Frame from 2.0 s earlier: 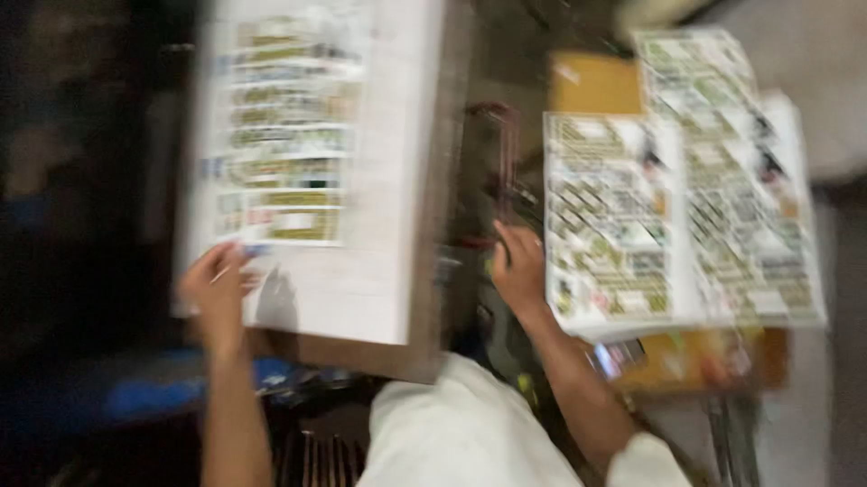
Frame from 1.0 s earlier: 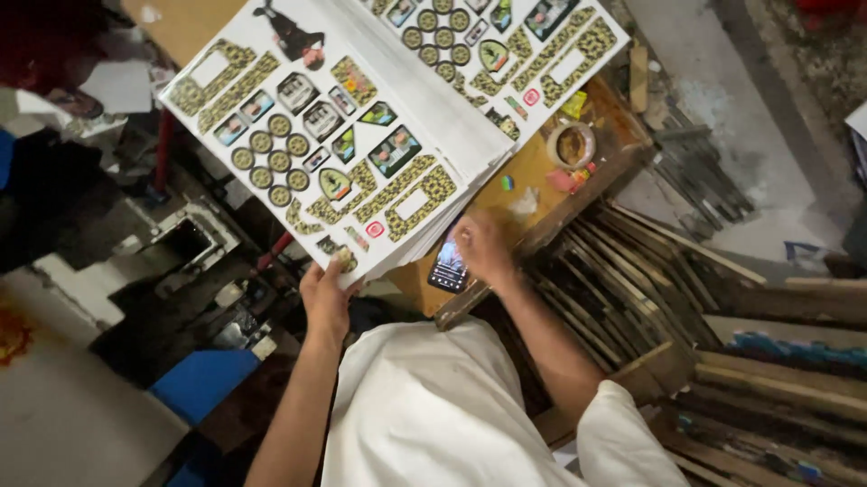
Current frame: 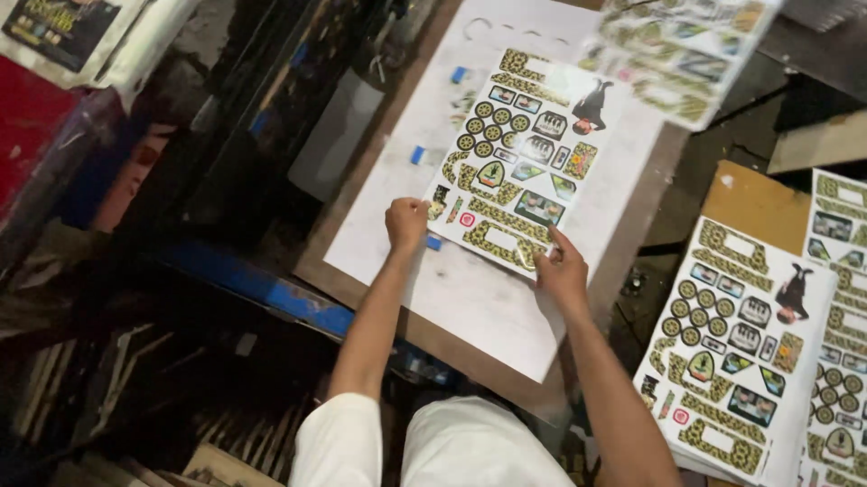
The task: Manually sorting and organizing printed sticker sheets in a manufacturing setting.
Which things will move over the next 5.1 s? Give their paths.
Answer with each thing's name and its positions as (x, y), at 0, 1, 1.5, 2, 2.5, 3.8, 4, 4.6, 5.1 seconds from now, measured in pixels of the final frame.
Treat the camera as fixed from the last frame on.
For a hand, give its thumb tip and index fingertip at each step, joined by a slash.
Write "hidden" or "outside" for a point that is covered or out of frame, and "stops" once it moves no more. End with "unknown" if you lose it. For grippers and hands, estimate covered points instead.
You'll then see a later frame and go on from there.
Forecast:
printed sticker sheet: (522, 160) hidden hidden hidden (697, 47) hidden hidden hidden hidden
printed sticker sheet: (725, 349) (725, 349) (710, 275) (749, 305) (566, 157) hidden hidden (772, 125) (772, 125)
printed sticker sheet: hidden hidden hidden hidden (745, 350) (806, 312) (803, 303) (699, 220) (541, 178)
left hand: (428, 201)/(424, 207) (673, 393)/(667, 397) (604, 342)/(600, 343) (679, 362)/(671, 370) (472, 213)/(471, 224) (611, 372)/(613, 361) (632, 340)/(632, 337) (545, 287)/(551, 288) (440, 216)/(436, 221)
right hand: (537, 256)/(551, 229) (699, 466)/(726, 455) (766, 438)/(801, 431) (713, 414)/(742, 401) (597, 247)/(605, 224) (625, 345)/(658, 324) (675, 352)/(700, 339) (670, 334)/(680, 301) (555, 266)/(568, 244)

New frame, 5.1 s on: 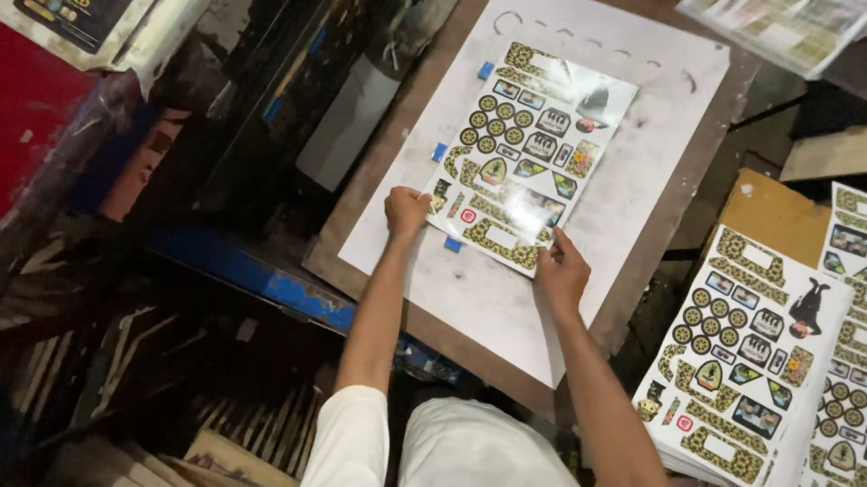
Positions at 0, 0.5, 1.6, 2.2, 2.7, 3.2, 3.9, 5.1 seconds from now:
printed sticker sheet: (528, 156) (468, 120) (468, 120) (468, 120) (468, 120) hidden hidden hidden
printed sticker sheet: (732, 358) (737, 304) (715, 254) (533, 152) (478, 126) hidden hidden outside
printed sticker sheet: hidden hidden (720, 330) (720, 330) (720, 330) (715, 332) (716, 309) (476, 151)
left hand: (428, 196)/(424, 201) (442, 244)/(445, 251) (646, 294)/(649, 281) (436, 200)/(432, 210) (385, 184)/(381, 188) unknown
right hand: (541, 250)/(556, 228) (620, 327)/(661, 313) (660, 364)/(680, 355) (551, 240)/(563, 216) (585, 272)/(591, 252) (618, 358)/(657, 342) (686, 371)/(710, 362) (524, 257)/(532, 234)

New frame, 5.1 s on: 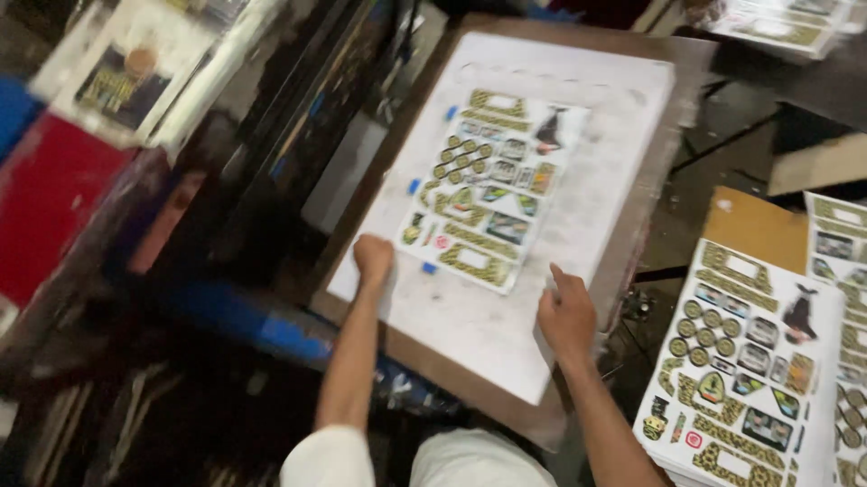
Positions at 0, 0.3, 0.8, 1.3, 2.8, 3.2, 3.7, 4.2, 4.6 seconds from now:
printed sticker sheet: (490, 187) (471, 144) hidden hidden hidden hidden hidden hidden hidden
printed sticker sheet: (738, 372) (753, 361) (799, 306) (784, 299) hidden hidden hidden hidden (696, 112)
printed sticker sheet: hidden hidden hidden (784, 356) (760, 321) (761, 308) (779, 317) (679, 273) (559, 206)
left hand: (389, 242)/(385, 248) (457, 297)/(459, 290) (612, 382)/(612, 370) (640, 323)/(638, 318) (509, 321)/(509, 322) (626, 407)/(624, 399) (657, 371)/(658, 362) (595, 334)/(596, 333) (455, 245)/(452, 252)
right hand: (550, 293)/(557, 269) (619, 368)/(658, 350) (634, 358)/(657, 334) (696, 390)/(728, 381) (657, 374)/(698, 357) (639, 376)/(659, 355) (704, 387)/(726, 378) (667, 374)/(658, 349) (580, 292)/(595, 269)

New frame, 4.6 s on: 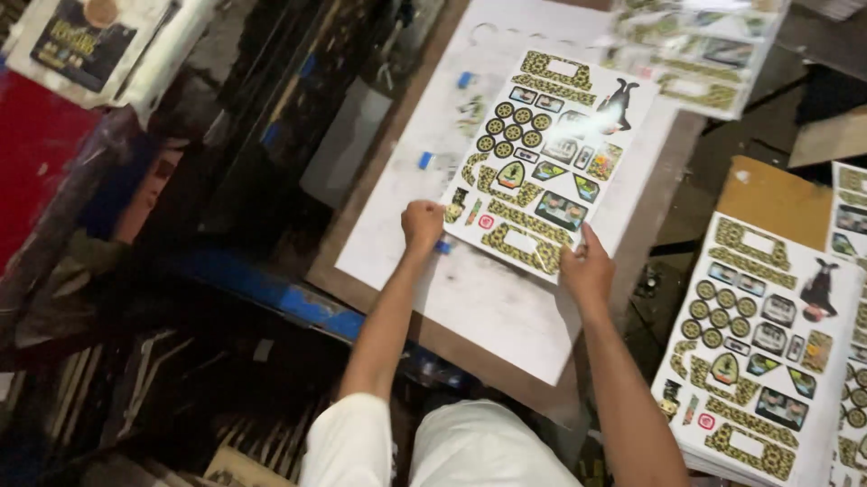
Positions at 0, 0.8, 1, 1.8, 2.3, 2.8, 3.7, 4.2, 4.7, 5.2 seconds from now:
printed sticker sheet: (545, 160) hidden hidden hidden (617, 9) (617, 9) hidden hidden hidden hidden
printed sticker sheet: (752, 352) (755, 279) (778, 276) (748, 279) (567, 167) (493, 160) hidden hidden (453, 135) (453, 135)
printed sticker sheet: hidden hidden hidden (751, 336) (751, 336) (751, 336) (706, 256) (677, 249) (568, 183) (502, 167)
left hand: (441, 206)/(439, 214) (537, 319)/(538, 314) (602, 368)/(602, 363) (665, 322)/(668, 311) (477, 242)/(480, 246) (393, 213)/(389, 216) (603, 356)/(603, 348) (640, 296)/(641, 281) (470, 259)/(476, 269) (402, 219)/(394, 224)
right hand: (566, 250)/(582, 226) (630, 337)/(674, 320) (635, 337)/(668, 312) (710, 377)/(721, 363) (617, 280)/(622, 258) (533, 264)/(544, 235) (625, 336)/(648, 314) (688, 364)/(705, 355) (615, 297)/(616, 273) (527, 267)/(536, 246)

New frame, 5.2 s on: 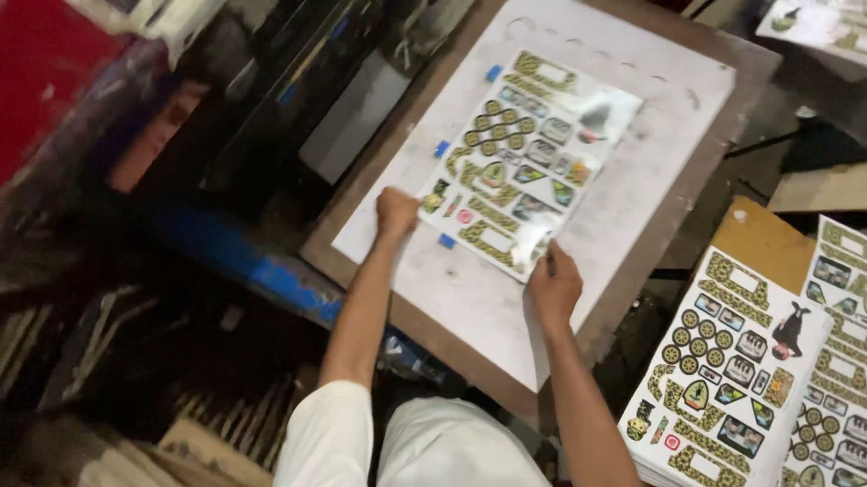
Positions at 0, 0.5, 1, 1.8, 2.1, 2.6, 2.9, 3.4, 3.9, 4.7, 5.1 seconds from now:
printed sticker sheet: (526, 162) hidden hidden hidden (670, 88) hidden hidden hidden hidden hidden hidden
printed sticker sheet: (725, 372) (690, 308) (710, 284) (647, 251) (571, 196) (849, 18) stops
printed sticker sheet: hidden hidden hidden (748, 381) (748, 381) (748, 381) (731, 320) (738, 300) (717, 278) (538, 166) (492, 163)
left hand: (417, 201)/(407, 206) (516, 306)/(516, 302) (594, 360)/(593, 356) (589, 303)/(588, 307) (473, 240)/(472, 248) (407, 216)/(400, 210) (511, 302)/(510, 299) (595, 371)/(595, 361) (661, 337)/(666, 313) (441, 199)/(435, 203) (399, 213)/(390, 205)
right hand: (545, 263)/(556, 243) (601, 355)/(643, 340) (614, 349)/(643, 328) (664, 357)/(654, 335) (598, 291)/(610, 270) (594, 311)/(603, 290) (631, 362)/(675, 352) (610, 347)/(639, 330) (679, 382)/(697, 371) (551, 258)/(572, 236) (592, 312)/(599, 294)

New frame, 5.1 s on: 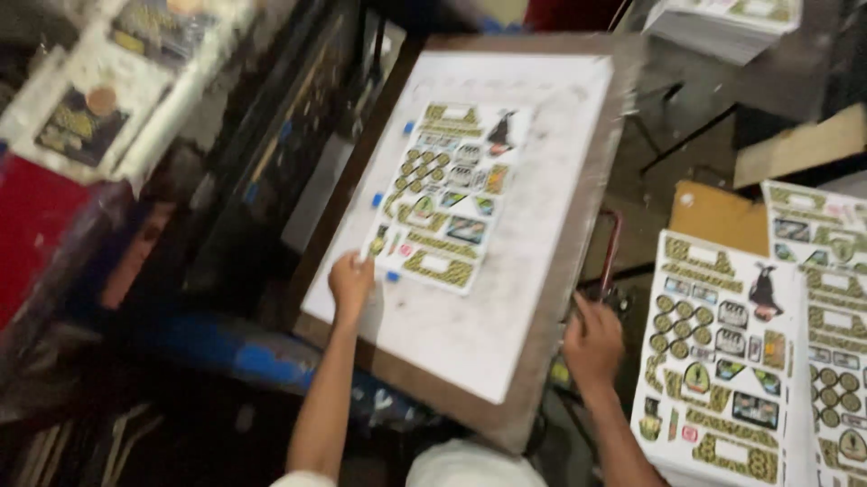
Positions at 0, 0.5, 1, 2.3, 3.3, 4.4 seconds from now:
printed sticker sheet: (447, 193) hidden hidden (667, 21) hidden hidden
printed sticker sheet: (718, 358) (706, 365) (707, 358) (453, 213) hidden hidden
printed sticker sheet: hidden hidden hidden (664, 358) (702, 299) (573, 242)
left hand: (370, 258)/(359, 252) (609, 438)/(605, 434) (653, 405)/(651, 402) (372, 262)/(366, 268) (581, 369)/(571, 372) (452, 301)/(447, 305)
right hand: (573, 316)/(575, 296) (614, 409)/(642, 376) (665, 401)/(680, 380) (492, 299)/(504, 275) outside/(678, 483) (620, 344)/(632, 323)

